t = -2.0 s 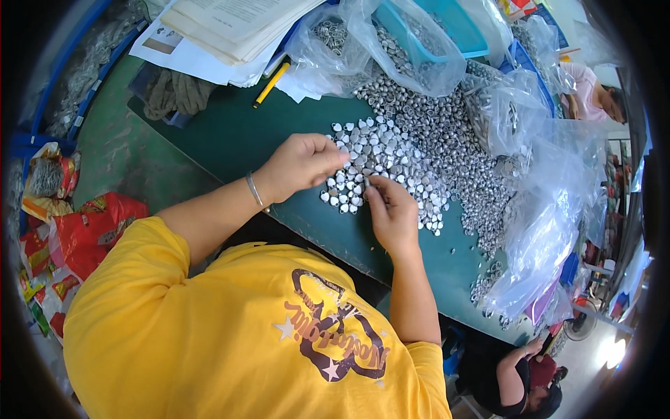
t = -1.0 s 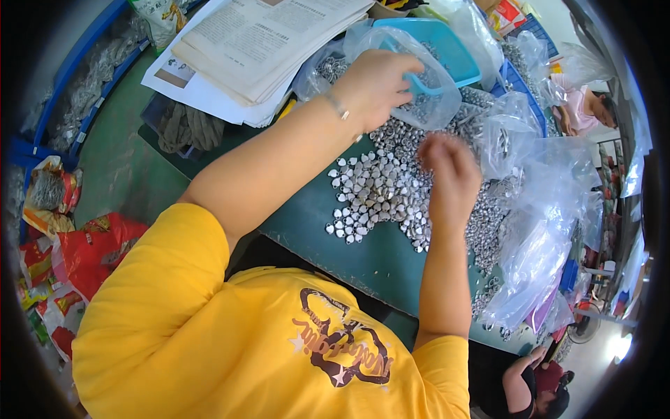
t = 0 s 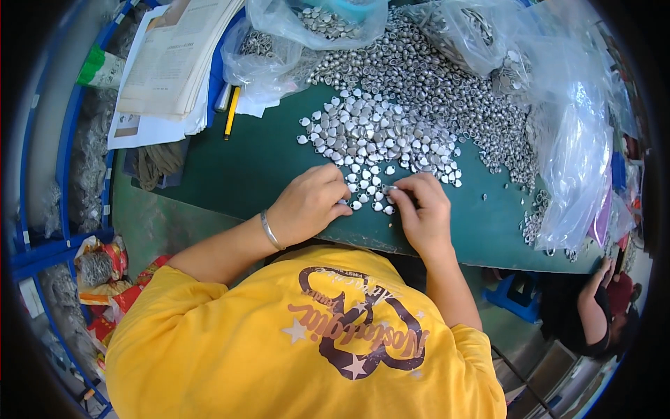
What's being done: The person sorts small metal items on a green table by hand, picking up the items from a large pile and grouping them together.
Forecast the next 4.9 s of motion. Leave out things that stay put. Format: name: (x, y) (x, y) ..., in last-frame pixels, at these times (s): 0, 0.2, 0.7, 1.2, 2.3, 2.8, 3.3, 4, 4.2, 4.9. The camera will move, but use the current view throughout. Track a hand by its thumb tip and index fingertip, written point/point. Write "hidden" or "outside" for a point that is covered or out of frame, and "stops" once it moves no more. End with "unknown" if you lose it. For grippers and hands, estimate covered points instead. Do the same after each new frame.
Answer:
left hand: (345, 204)/(345, 193) (342, 194)/(342, 188) (352, 211)/(353, 200) (359, 202)/(362, 192) (361, 180)/(363, 173) (350, 183)/(354, 174) (346, 164)/(351, 159) (352, 186)/(351, 177) (352, 193)/(351, 184) (355, 200)/(355, 190)
right hand: (399, 191)/(403, 184) (430, 192)/(429, 187) (409, 201)/(411, 199) (407, 200)/(406, 200) (396, 176)/(397, 167) (390, 193)/(395, 184) (378, 172)/(388, 167) (393, 188)/(392, 178) (400, 190)/(404, 184) (376, 213)/(384, 202)

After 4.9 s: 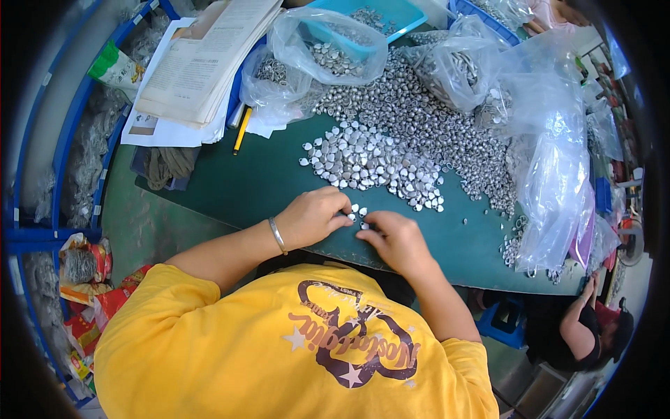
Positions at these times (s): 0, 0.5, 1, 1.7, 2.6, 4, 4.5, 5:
handful of silver heart charms: hidden (331, 193) (345, 207) (335, 48) hidden hidden hidden hidden
left hand: (346, 220)/(346, 211) (351, 207)/(350, 201) (353, 186)/(360, 194) (326, 32)/(348, 30) (349, 217)/(352, 211) (379, 203)/(380, 194) (393, 202)/(392, 196) (401, 200)/(402, 198)
right hand: (364, 233)/(372, 224) (363, 216)/(369, 206) (403, 170)/(393, 178) (369, 166)/(368, 155) (402, 236)/(400, 229) (403, 214)/(409, 208) (411, 213)/(418, 214) (433, 216)/(437, 216)

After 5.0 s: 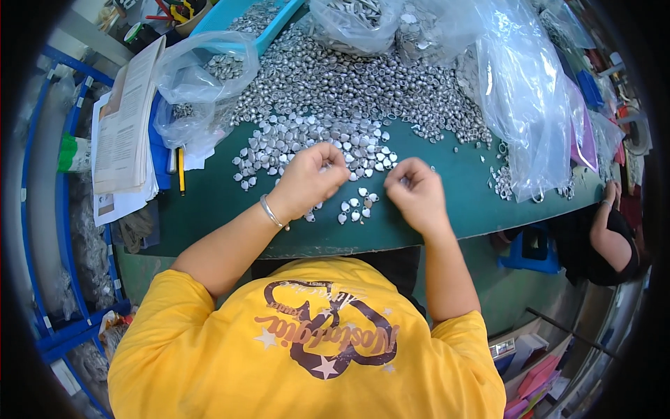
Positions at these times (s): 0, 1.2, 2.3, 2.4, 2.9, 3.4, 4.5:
left hand: (345, 175)/(348, 172) (352, 209)/(354, 199) (331, 239)/(347, 241) (328, 238)/(343, 240) (331, 240)/(350, 244) (327, 237)/(354, 240) (328, 237)/(344, 238)
right hand: (392, 177)/(398, 176) (373, 204)/(379, 195) (327, 282)/(310, 285) (329, 268)/(311, 268) (318, 241)/(303, 225) (354, 243)/(340, 232) (316, 254)/(292, 244)

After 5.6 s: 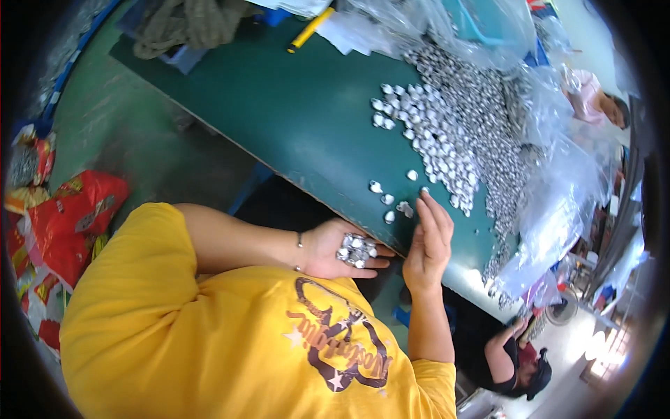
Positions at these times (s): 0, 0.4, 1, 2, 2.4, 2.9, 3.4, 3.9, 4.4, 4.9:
handful of silver heart charms: (356, 250) (356, 250) (375, 249) (373, 245) (362, 242) (351, 249) (346, 249) (347, 248) (334, 231) (373, 187)
left hand: (371, 225)/(390, 240) (371, 222)/(387, 234) (387, 228)/(395, 237) (386, 225)/(398, 234) (373, 220)/(389, 230) (365, 226)/(385, 236) (357, 226)/(376, 234) (359, 222)/(375, 230) (349, 215)/(363, 232) (390, 152)/(408, 171)
right hand: (417, 226)/(412, 205) (377, 259)/(379, 251) (390, 237)/(380, 230) (436, 190)/(437, 169) (427, 184)/(425, 164) (422, 237)/(428, 224) (375, 259)/(384, 245) (380, 250)/(383, 232) (352, 269)/(345, 259) (440, 230)/(440, 222)

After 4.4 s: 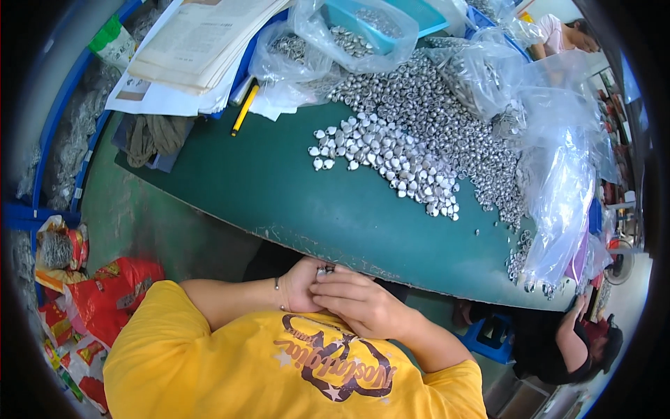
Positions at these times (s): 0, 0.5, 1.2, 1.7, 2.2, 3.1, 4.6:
pile of silver heart charms: (389, 157) (389, 157) (402, 173) (382, 179) (380, 172) stops
handful of silver heart charms: (325, 272) (305, 222) hidden hidden hidden hidden hidden
left hand: (336, 255)/(353, 266) (313, 188)/(330, 197) (409, 153)/(425, 122) (353, 227)/(374, 207) (367, 233)/(376, 223) (386, 221)/(388, 213) (381, 261)/(400, 267)
right hand: (336, 302)/(322, 293) (426, 241)/(422, 233) (408, 206)/(428, 175) (382, 266)/(389, 225) (414, 234)/(422, 227) (456, 247)/(454, 247) (392, 288)/(396, 271)

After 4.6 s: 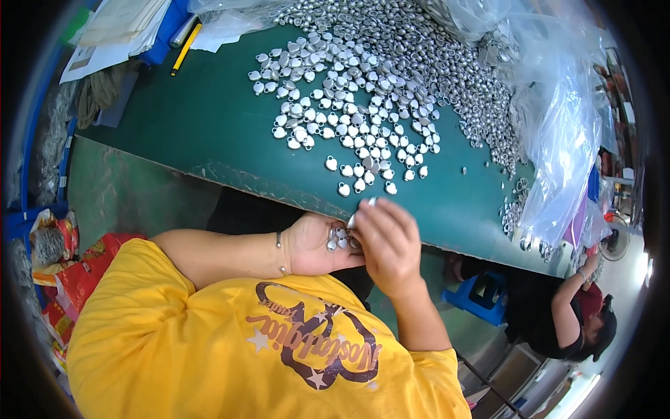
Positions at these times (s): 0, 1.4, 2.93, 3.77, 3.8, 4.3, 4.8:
handful of silver heart charms: (341, 239) (324, 232) (339, 234) (336, 237) (335, 238) (325, 256) outside
left hand: (349, 204)/(372, 210) (331, 192)/(358, 194) (341, 189)/(375, 200) (344, 196)/(364, 209) (345, 198)/(364, 212) (351, 240)/(358, 260) outside
right hand: (362, 235)/(365, 214) (330, 226)/(324, 197) (380, 218)/(378, 203) (345, 223)/(344, 186) (342, 208)/(346, 163) (284, 146)/(279, 119) (304, 142)/(318, 143)

